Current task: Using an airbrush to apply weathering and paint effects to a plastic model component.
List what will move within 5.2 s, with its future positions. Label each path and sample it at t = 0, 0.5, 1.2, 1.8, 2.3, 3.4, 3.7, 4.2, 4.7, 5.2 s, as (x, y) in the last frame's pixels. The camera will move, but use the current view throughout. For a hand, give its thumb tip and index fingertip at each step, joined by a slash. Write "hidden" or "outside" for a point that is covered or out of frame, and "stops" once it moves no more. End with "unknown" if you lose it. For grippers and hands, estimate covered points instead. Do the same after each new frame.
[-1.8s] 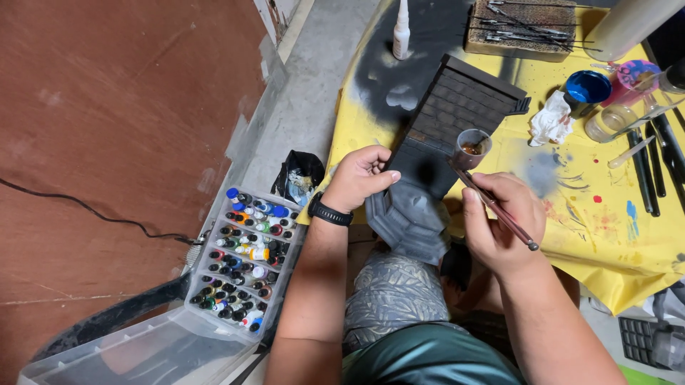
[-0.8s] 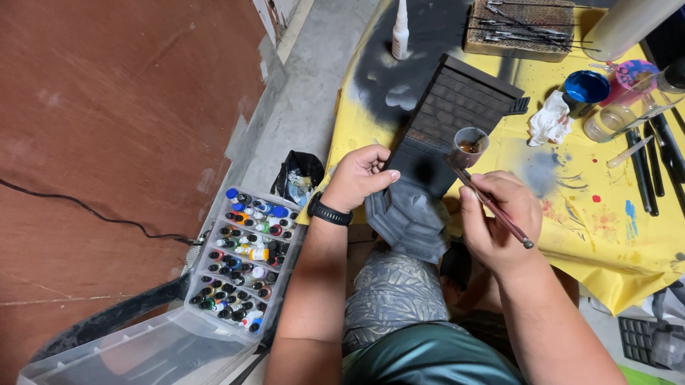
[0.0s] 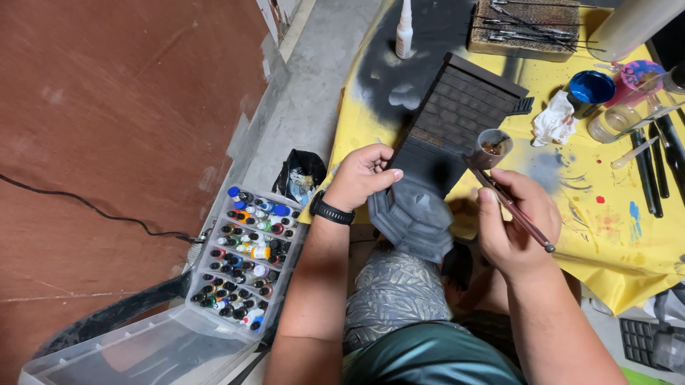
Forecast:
red airbrush with paint cup: (503, 198) (503, 202) (509, 203) (503, 202) (528, 207) (520, 194) (514, 194) (522, 198) stops
right hand: (491, 186)/(499, 173) (488, 191)/(501, 186) (495, 192)/(509, 189) (490, 193)/(503, 188) (517, 202)/(532, 186) (508, 183)/(523, 179) (501, 186)/(516, 182) (511, 188)/(524, 175) (508, 192)/(522, 187) (509, 193)/(523, 189)

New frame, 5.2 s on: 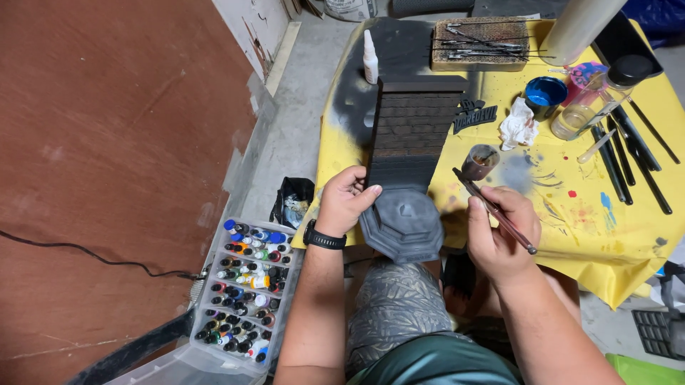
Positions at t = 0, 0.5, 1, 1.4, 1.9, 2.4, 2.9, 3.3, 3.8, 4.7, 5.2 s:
red airbrush with paint cup: (489, 204) (485, 205) (482, 203) (482, 204) (479, 204) (473, 204) (469, 204) (464, 206) (465, 204) (477, 198) (458, 204)
right hand: (478, 198)/(490, 193) (473, 199)/(485, 194) (469, 196)/(479, 189) (468, 196)/(481, 191) (468, 197)/(479, 192) (459, 198)/(470, 191) (453, 197)/(464, 190) (448, 198)/(457, 191) (447, 196)/(457, 189) (464, 194)/(473, 179) (441, 194)/(452, 186)

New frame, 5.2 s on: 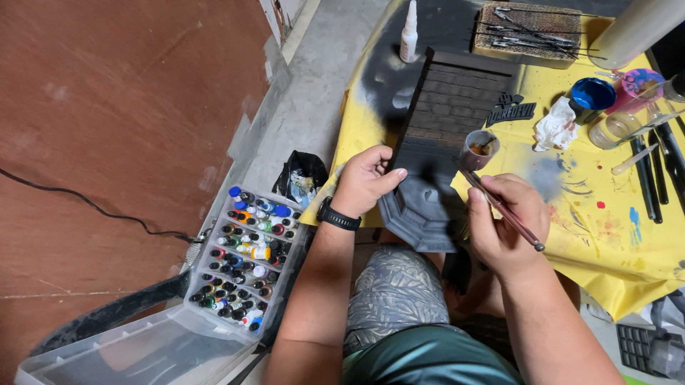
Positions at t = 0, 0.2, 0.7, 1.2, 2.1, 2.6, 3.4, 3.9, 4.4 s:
dark brick wall model with octagonal base: (440, 149) (440, 149) (440, 149) (438, 150) (437, 148) (433, 143) (425, 133) stops
red airbrush with paint cup: (493, 199) (492, 198) (490, 199) (480, 197) (475, 197) (525, 190) (558, 183) (557, 184) (544, 176)
left hand: (405, 171)/(397, 161) (405, 171)/(398, 162) (404, 171)/(396, 163) (404, 171)/(396, 163) (405, 171)/(400, 162) (400, 166)/(392, 160) (403, 159)/(394, 156) (410, 161)/(392, 169) (403, 162)/(386, 151)
right hand: (477, 186)/(490, 179) (476, 186)/(489, 181) (472, 187)/(485, 181) (463, 185)/(475, 179) (454, 185)/(465, 179) (512, 185)/(529, 168) (551, 177)/(565, 164) (549, 179)/(559, 166) (534, 168)/(547, 156)

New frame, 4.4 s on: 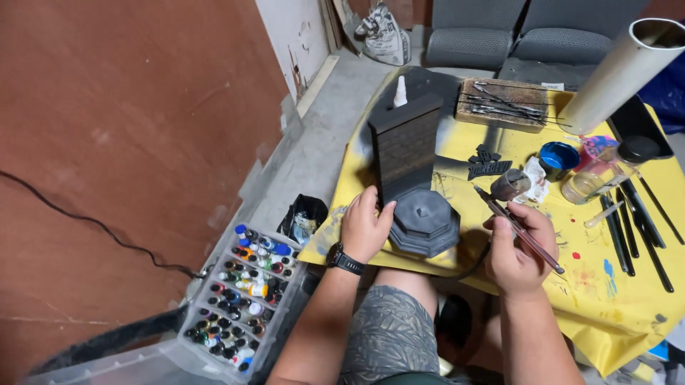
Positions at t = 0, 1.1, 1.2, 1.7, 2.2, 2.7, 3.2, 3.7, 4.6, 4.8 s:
red airbrush with paint cup: (512, 221) (478, 203) (478, 204) (479, 206) (473, 206) (466, 208) (474, 207) (458, 213) (452, 215) (461, 212)
right hand: (502, 214)/(513, 204) (472, 199)/(480, 190) (471, 198)/(479, 191) (473, 199)/(481, 192) (465, 202)/(472, 195) (459, 204)/(465, 198) (468, 201)/(477, 195) (449, 209)/(456, 201) (444, 213)/(452, 207) (453, 209)/(459, 203)

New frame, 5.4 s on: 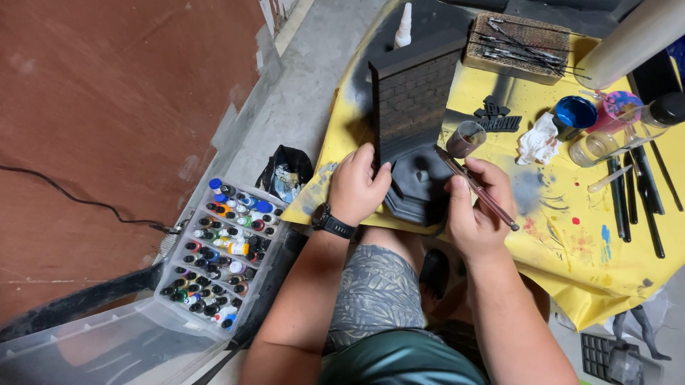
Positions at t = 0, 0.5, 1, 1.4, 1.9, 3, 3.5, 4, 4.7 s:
dark brick wall model with octagonal base: (412, 130) (415, 128) (413, 125) (413, 125) (414, 124) (420, 142) (423, 127) stops
red airbrush with paint cup: (472, 182) (454, 187) (449, 185) (452, 184) (438, 191) (502, 198) (472, 203) (453, 198) (455, 198)
left hand: (388, 165)/(373, 169) (391, 170)/(379, 164) (390, 169)/(378, 163) (391, 169)/(379, 163) (391, 169)/(380, 164) (393, 169)/(377, 166) (396, 172)/(387, 163) stops
right hand: (460, 174)/(471, 162) (442, 179)/(451, 168) (438, 181)/(448, 175) (441, 179)/(450, 175) (427, 185)/(435, 178) (497, 189)/(512, 175) (461, 196)/(468, 183) (442, 190)/(452, 181) (442, 190)/(451, 186)

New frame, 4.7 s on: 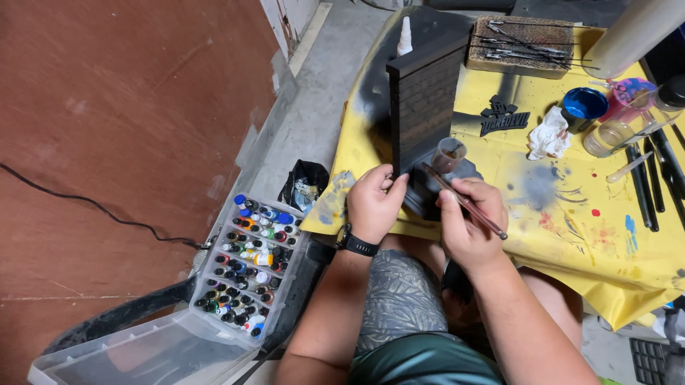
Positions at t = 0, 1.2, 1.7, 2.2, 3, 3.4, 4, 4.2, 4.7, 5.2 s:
red airbrush with paint cup: (459, 196) (480, 189) (478, 188) (497, 182) (491, 181) (489, 182) (509, 169) stops
right hand: (446, 189)/(454, 185) (468, 183)/(476, 176) (466, 183)/(475, 177) (488, 174)/(494, 161) (480, 175)/(490, 168) (478, 175)/(488, 167) (501, 162)/(510, 153) (496, 165)/(505, 155) (493, 165)/(502, 157) (501, 165)/(507, 154)

